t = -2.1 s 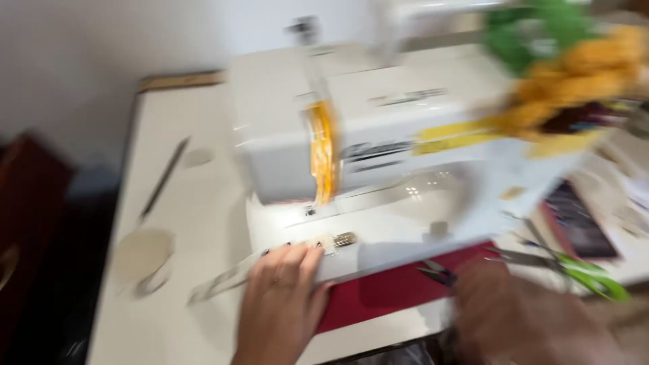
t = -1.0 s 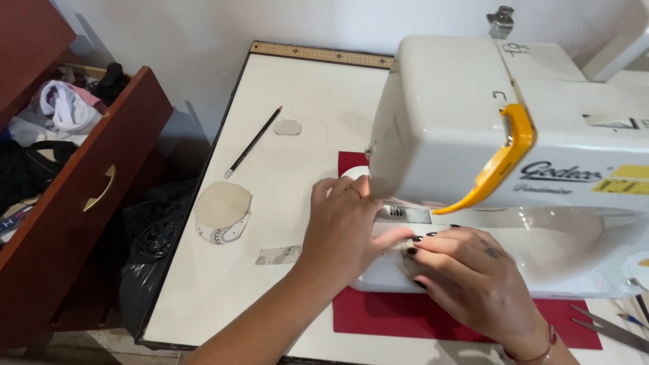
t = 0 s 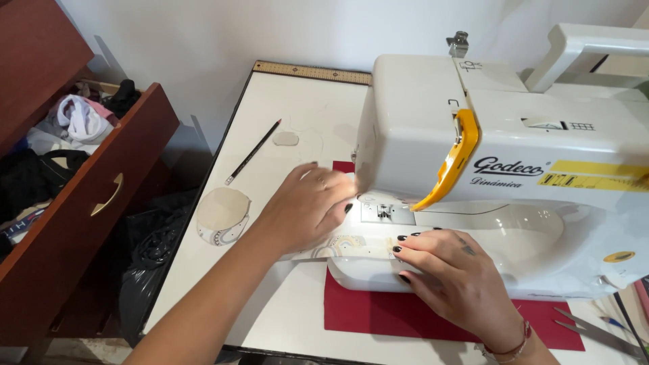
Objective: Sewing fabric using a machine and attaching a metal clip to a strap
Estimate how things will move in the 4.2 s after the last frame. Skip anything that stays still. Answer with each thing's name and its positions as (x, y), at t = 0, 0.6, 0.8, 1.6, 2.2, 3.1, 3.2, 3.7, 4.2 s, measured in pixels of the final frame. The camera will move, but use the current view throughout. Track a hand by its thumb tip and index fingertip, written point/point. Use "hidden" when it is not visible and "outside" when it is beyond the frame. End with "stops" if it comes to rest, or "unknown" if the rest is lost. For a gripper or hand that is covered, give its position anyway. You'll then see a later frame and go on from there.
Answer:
patterned fabric strap with metal clip: (340, 246) (354, 246) (323, 243) (324, 245) (323, 235) (319, 217) stops
left hand: (339, 201)/(348, 200) (347, 231)/(343, 198) (374, 283)/(356, 278) (396, 290)/(383, 250) (394, 286)/(383, 242) (390, 266)/(378, 220) stops
right hand: (403, 271)/(400, 255) (405, 270)/(399, 255) (402, 267)/(399, 256) (405, 272)/(396, 254) (423, 250)/(403, 243) (428, 243)/(408, 228) (431, 244)/(412, 230) (429, 242)/(415, 223) (430, 235)/(416, 224)

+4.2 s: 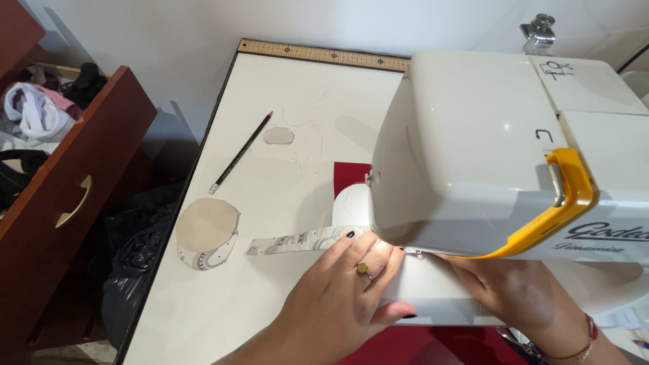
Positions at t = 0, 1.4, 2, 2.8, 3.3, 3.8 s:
left hand: (418, 311)/(398, 249) (415, 308)/(397, 248) (421, 306)/(400, 245) (425, 305)/(402, 251) (427, 321)/(402, 254) (436, 330)/(408, 251)
right hand: (454, 258)/(438, 246) (462, 237)/(462, 204) (434, 258)/(436, 228) (443, 261)/(436, 241) (443, 252)/(446, 231) (450, 252)/(452, 254)

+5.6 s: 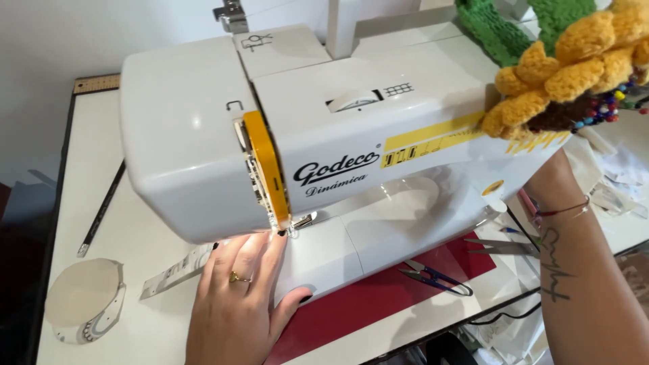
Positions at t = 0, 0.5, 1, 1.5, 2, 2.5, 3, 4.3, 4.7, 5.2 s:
left hand: (308, 286)/(279, 238) (308, 287)/(278, 241) (313, 299)/(277, 247) (322, 295)/(272, 250) (308, 294)/(269, 256) (313, 290)/(271, 254) (316, 291)/(270, 246) (302, 291)/(266, 256) (304, 288)/(266, 253) (254, 270)/(260, 257)

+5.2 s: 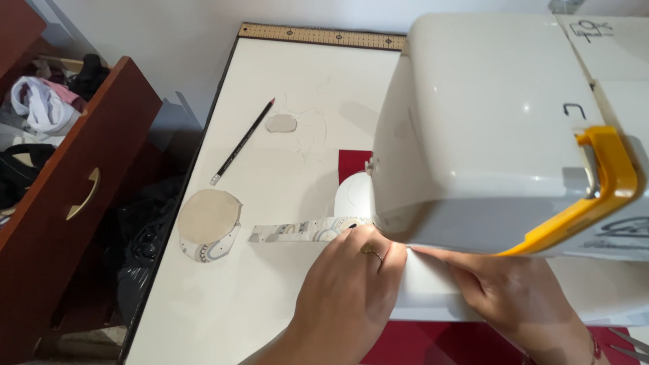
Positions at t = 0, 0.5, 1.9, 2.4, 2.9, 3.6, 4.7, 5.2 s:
left hand: (376, 265)/(392, 256) (385, 255)/(397, 243) (272, 233)/(246, 243) (418, 301)/(400, 261) (425, 312)/(396, 252) (424, 314)/(389, 268) (426, 312)/(387, 262) (435, 311)/(397, 253)
right hand: (458, 270)/(423, 246) (454, 264)/(415, 242) (440, 262)/(413, 245) (455, 259)/(419, 240) (461, 276)/(445, 264) (466, 271)/(465, 245) (470, 258)/(457, 236) (459, 249)/(463, 236)

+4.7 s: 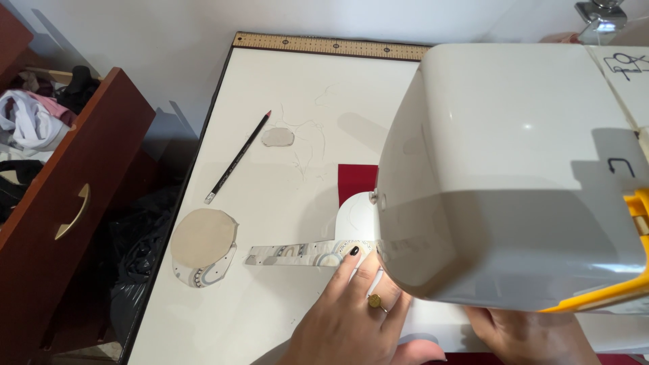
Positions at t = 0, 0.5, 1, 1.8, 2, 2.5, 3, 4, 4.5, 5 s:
patterned fabric strap with metal clip: (327, 253) (328, 254) (328, 255) (328, 254) (329, 255) (331, 256) (331, 259) (338, 263) (340, 266) (336, 279)
left hand: (438, 358)/(393, 294) (447, 354)/(403, 286) (443, 343)/(397, 295) (453, 341)/(401, 279) (454, 340)/(404, 274) (439, 334)/(409, 284) (448, 337)/(416, 277) (443, 327)/(419, 270) (438, 324)/(422, 277) (426, 331)/(414, 294)
right hand: (479, 287)/(465, 263) (468, 276)/(473, 264) (497, 275)/(482, 263) (486, 266)/(490, 285) (484, 263)/(488, 277) (472, 284)/(481, 260) (535, 207)/(524, 182) unknown

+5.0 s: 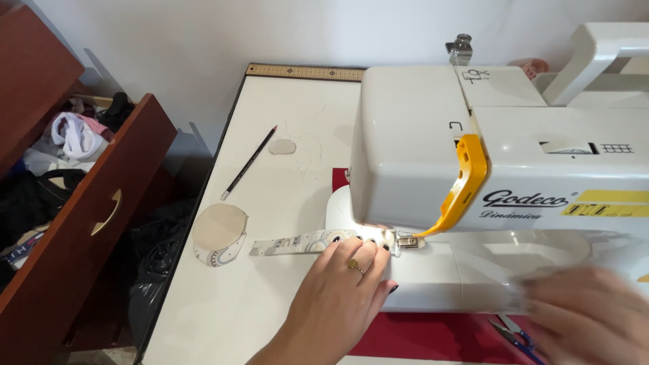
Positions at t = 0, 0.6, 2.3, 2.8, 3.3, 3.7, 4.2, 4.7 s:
patterned fabric strap with metal clip: (322, 241) (305, 238) (326, 276) (337, 280) (340, 281) (344, 278) (350, 279) (352, 277)
blue-handled thread snips: (519, 341) hidden hidden (392, 287) (388, 286) (391, 284) stops
left hand: (393, 281)/(383, 251) (387, 239)/(373, 242) (323, 264)/(335, 264) (331, 264)/(347, 272) (331, 267)/(347, 282) (333, 268)/(351, 276) (343, 270)/(356, 269) (345, 274)/(358, 267)
right hand: (501, 317)/(492, 296) (409, 252)/(404, 238) unknown

